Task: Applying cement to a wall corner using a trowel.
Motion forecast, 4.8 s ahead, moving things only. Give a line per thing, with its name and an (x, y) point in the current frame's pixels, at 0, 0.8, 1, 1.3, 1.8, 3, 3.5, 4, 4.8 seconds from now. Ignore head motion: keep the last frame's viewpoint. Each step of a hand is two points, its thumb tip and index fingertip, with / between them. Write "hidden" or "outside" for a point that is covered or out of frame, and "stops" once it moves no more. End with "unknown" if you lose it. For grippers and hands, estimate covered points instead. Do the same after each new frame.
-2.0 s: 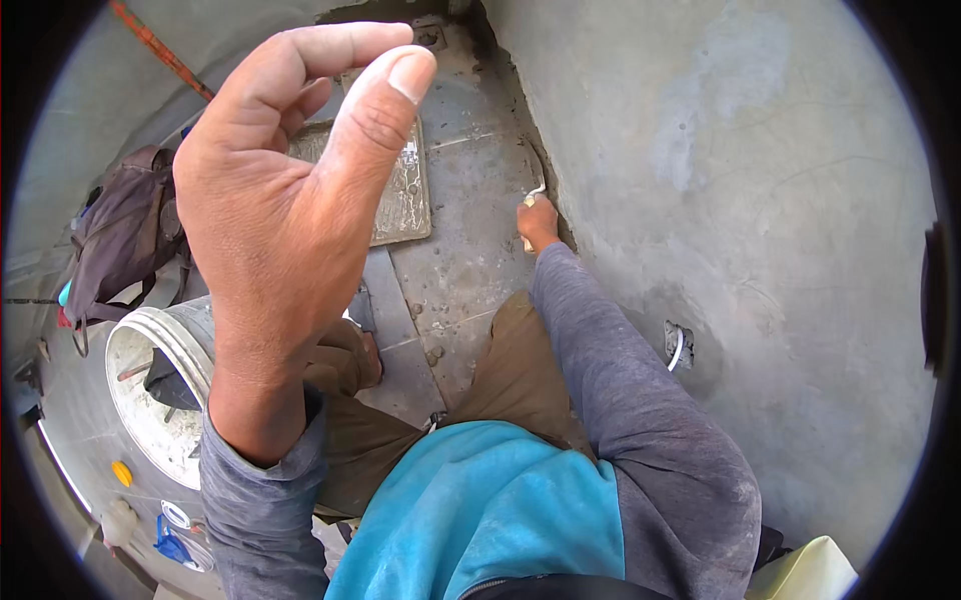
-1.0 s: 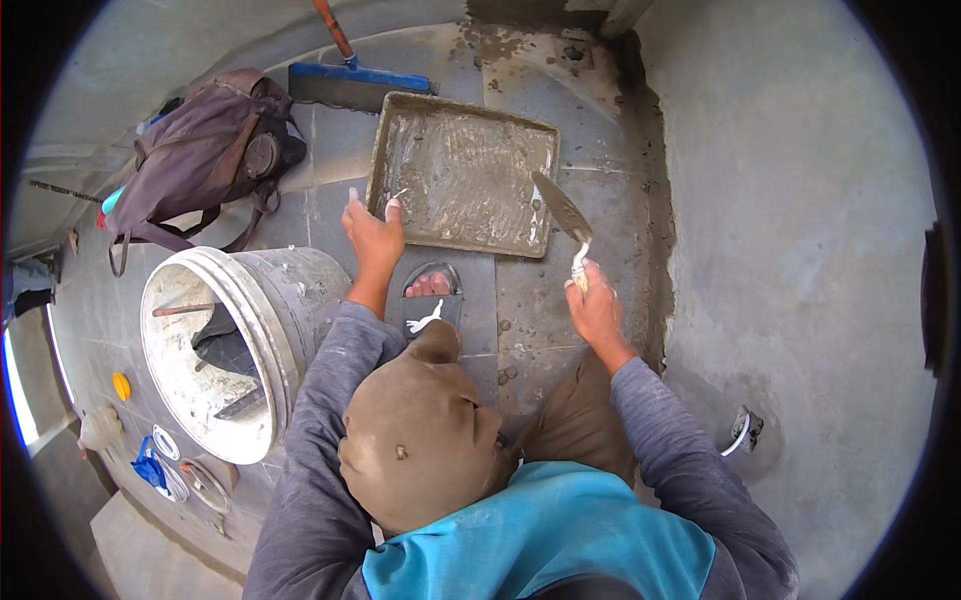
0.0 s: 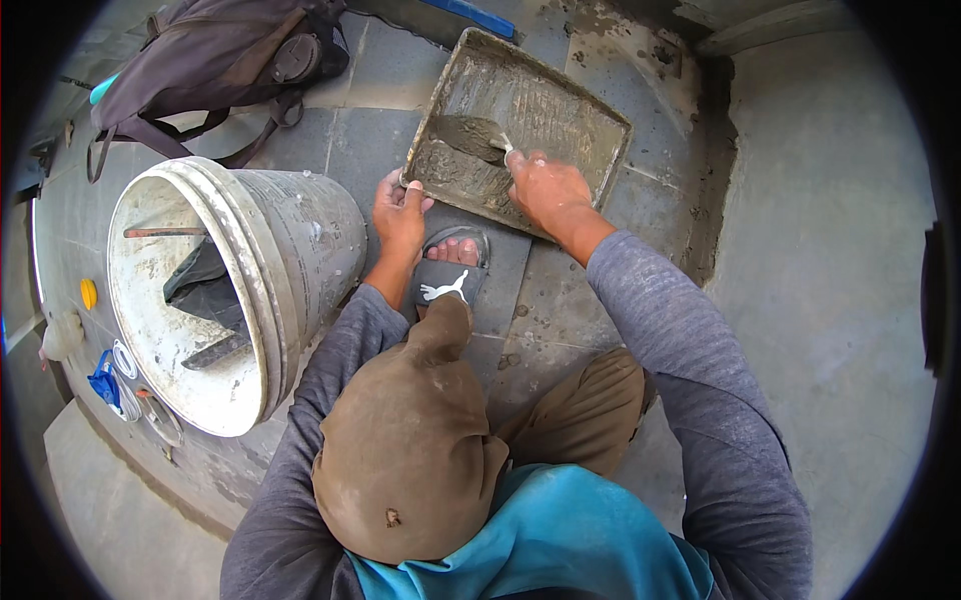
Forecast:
pointed trowel with pale handle: (500, 144) (499, 188) (506, 201) (553, 228) (696, 243) (687, 243) (686, 242) (676, 228) (678, 235)
rectangular cement tray: (518, 138) (524, 148) (517, 158) stops
left hand: (418, 182)/(406, 169) (410, 204)/(406, 191) (391, 234)/(380, 224) (464, 267)/(462, 264) (461, 269)/(460, 265) stops
right hand: (527, 182)/(524, 165) (546, 214)/(530, 197) (537, 243)/(533, 222) (569, 279)/(569, 255) (684, 274)/(676, 267) (654, 257)/(667, 258) (649, 251)/(657, 254) (648, 248)/(660, 250) (644, 255)/(664, 251)

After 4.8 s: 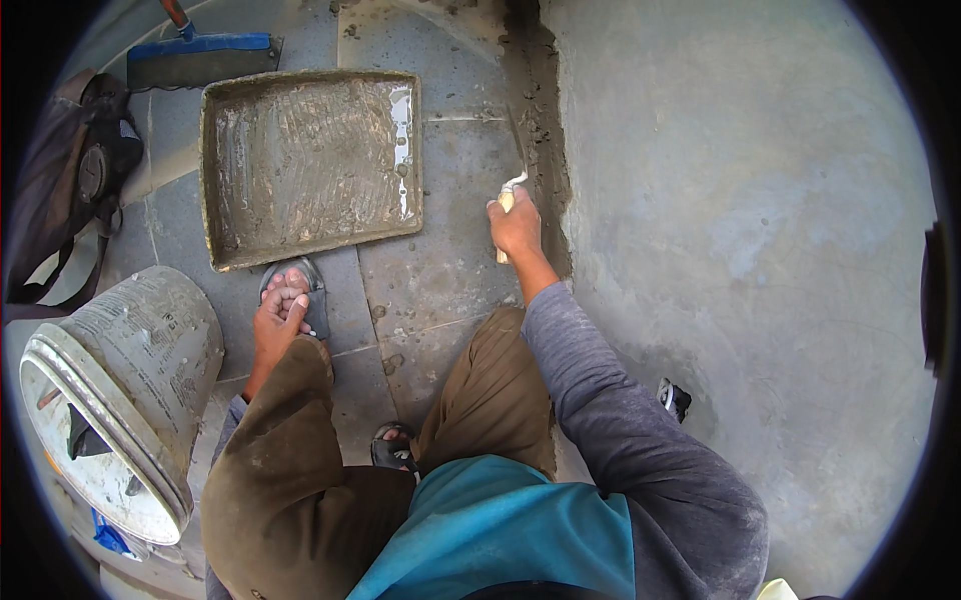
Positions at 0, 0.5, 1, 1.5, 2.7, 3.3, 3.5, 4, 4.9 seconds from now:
pointed trowel with pale handle: (524, 168) (521, 165) (524, 168) (565, 181) (551, 130) (564, 168) (581, 179) (346, 106) (291, 191)
left hand: (302, 299)/(301, 296) (304, 297)/(302, 295) (302, 300)/(302, 298) (303, 300)/(302, 298) (299, 300)/(300, 300) (235, 253)/(244, 263) (239, 247)/(236, 260) (234, 253)/(228, 255) (237, 260)/(233, 244)
right hand: (493, 203)/(516, 190) (494, 200)/(508, 191) (503, 204)/(519, 193) (520, 202)/(540, 195) (508, 154)/(522, 150) (527, 190)/(548, 184) (532, 206)/(549, 192) (357, 154)/(368, 132) (333, 222)/(317, 194)

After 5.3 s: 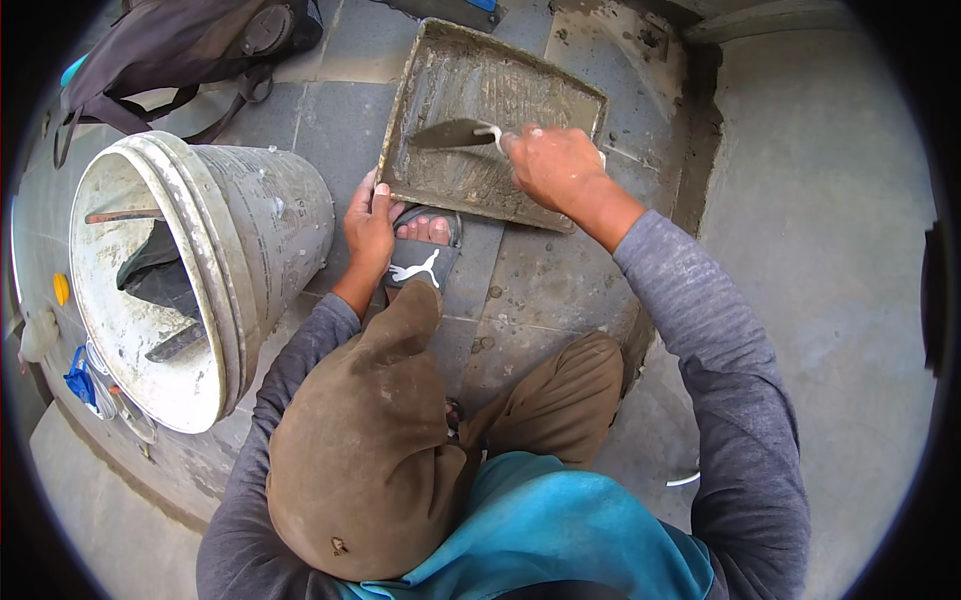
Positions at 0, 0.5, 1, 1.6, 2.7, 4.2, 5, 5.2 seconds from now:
pointed trowel with pale handle: (486, 132) (515, 159) (563, 205) (474, 166) (683, 182) (699, 181) (616, 177) (553, 145)
left hand: (380, 186)/(381, 169) (380, 189)/(377, 168) (376, 188)/(373, 166) (378, 192)/(375, 169) (388, 229)/(383, 223) (405, 239)/(405, 237) (366, 182)/(354, 178) (367, 183)/(366, 177)
right hand: (526, 160)/(519, 151) (567, 174)/(558, 168) (597, 235)/(589, 212) (514, 185)/(505, 165) (689, 194)/(672, 189) (665, 184)/(676, 190) (590, 211)/(603, 201) (544, 193)/(558, 172)

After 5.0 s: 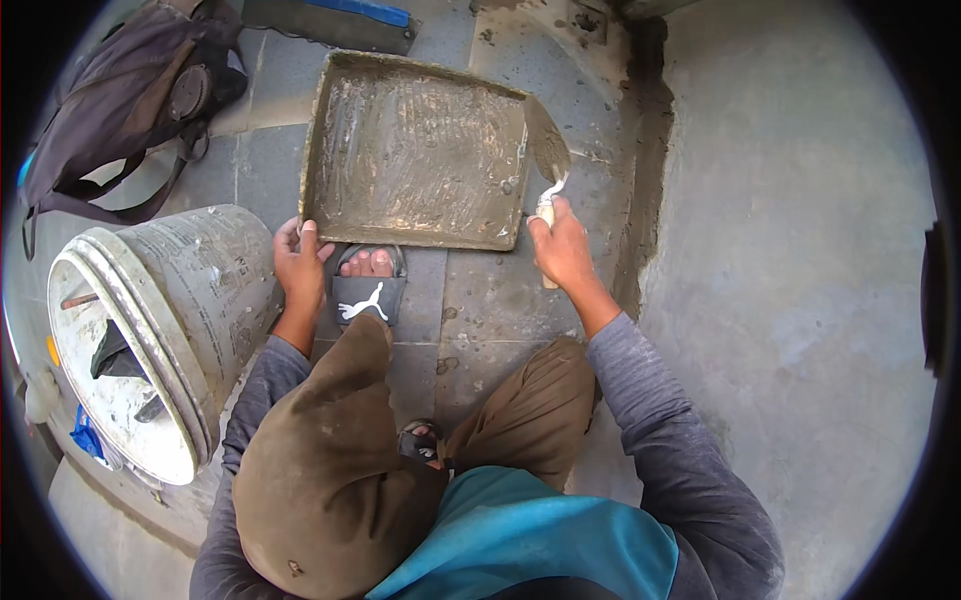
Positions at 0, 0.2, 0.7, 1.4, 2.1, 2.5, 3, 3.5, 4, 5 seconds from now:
pointed trowel with pale handle: (559, 177) (486, 156) (402, 94) (375, 122) (396, 96) (407, 128) (388, 184) (497, 161) (414, 145) (451, 172)
left hand: (306, 223)/(297, 220) (307, 224)/(307, 217) (312, 229)/(313, 218) (317, 227)/(317, 214) (317, 228)/(316, 215) (318, 231)/(317, 216) (316, 232)/(316, 217) (317, 233)/(317, 217) (319, 232)/(318, 216) (343, 277)/(350, 288)
right hand: (534, 219)/(550, 205) (482, 207)/(496, 182) (435, 131)/(435, 126) (415, 153)/(414, 135) (422, 133)/(424, 128) (436, 158)/(433, 147) (435, 183)/(415, 174) (546, 173)/(525, 157) (450, 146)/(440, 140) (481, 210)/(477, 183)

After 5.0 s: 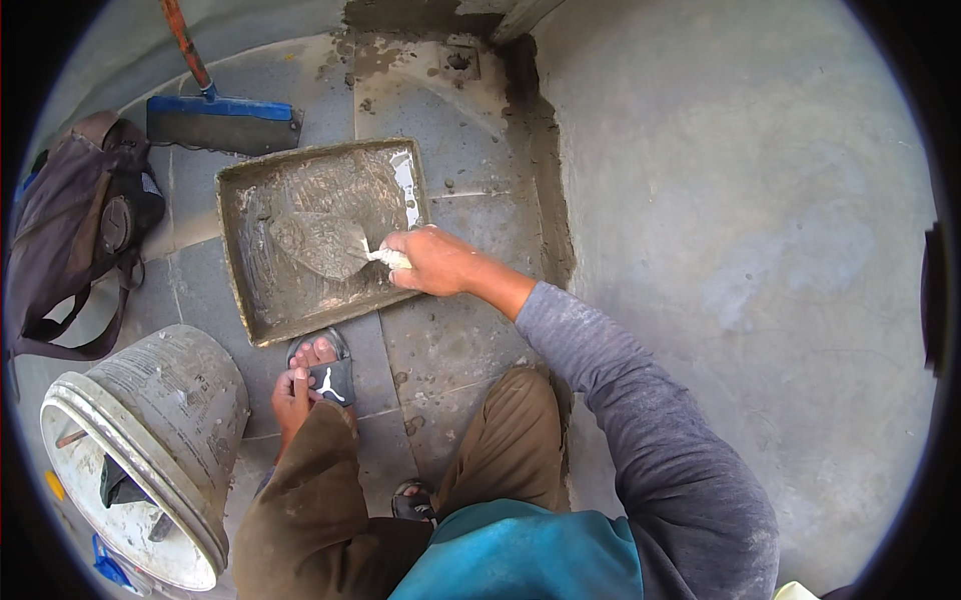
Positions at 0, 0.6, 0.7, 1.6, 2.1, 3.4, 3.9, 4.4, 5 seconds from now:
pointed trowel with pale handle: (360, 250) (505, 170) (505, 175) (558, 156) (542, 148) (544, 140) (533, 158) (535, 189) (548, 217)
right hand: (396, 279)/(386, 254) (518, 192)/(510, 195) (495, 198)/(499, 201) (526, 174)/(534, 175) (514, 164)/(525, 166) (515, 154)/(516, 160) (504, 179)/(516, 179) (507, 209)/(525, 206) (518, 241)/(533, 235)

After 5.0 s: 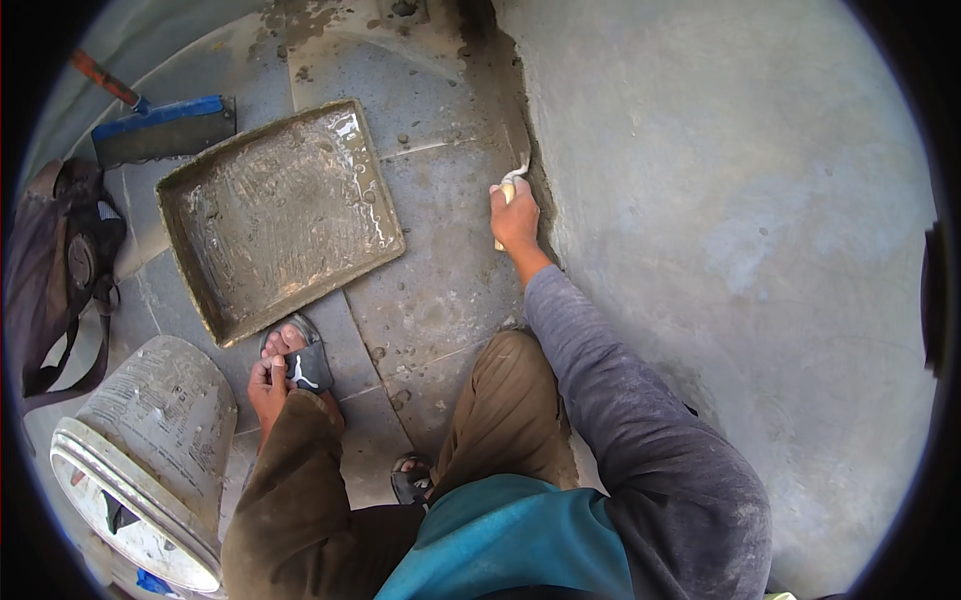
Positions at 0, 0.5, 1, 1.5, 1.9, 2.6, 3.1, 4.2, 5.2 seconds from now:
pointed trowel with pale handle: (526, 160) (521, 163) (519, 186) (526, 217) (561, 240) (539, 220) (463, 330) (539, 249) (530, 322)
left hand: (277, 356)/(282, 363) (277, 357)/(282, 364) (278, 355)/(284, 363) (277, 355)/(282, 362) (276, 354)/(282, 362) (277, 352)/(283, 360) (268, 352)/(273, 360) (214, 562)/(216, 530) (651, 536)/(715, 501)
right hand: (493, 190)/(511, 182) (491, 191)/(508, 186) (493, 215)/(512, 207) (499, 245)/(516, 238) (525, 263)/(539, 256) (511, 252)/(518, 252) (450, 328)/(446, 330) (516, 278)/(527, 273) (517, 350)/(522, 344)

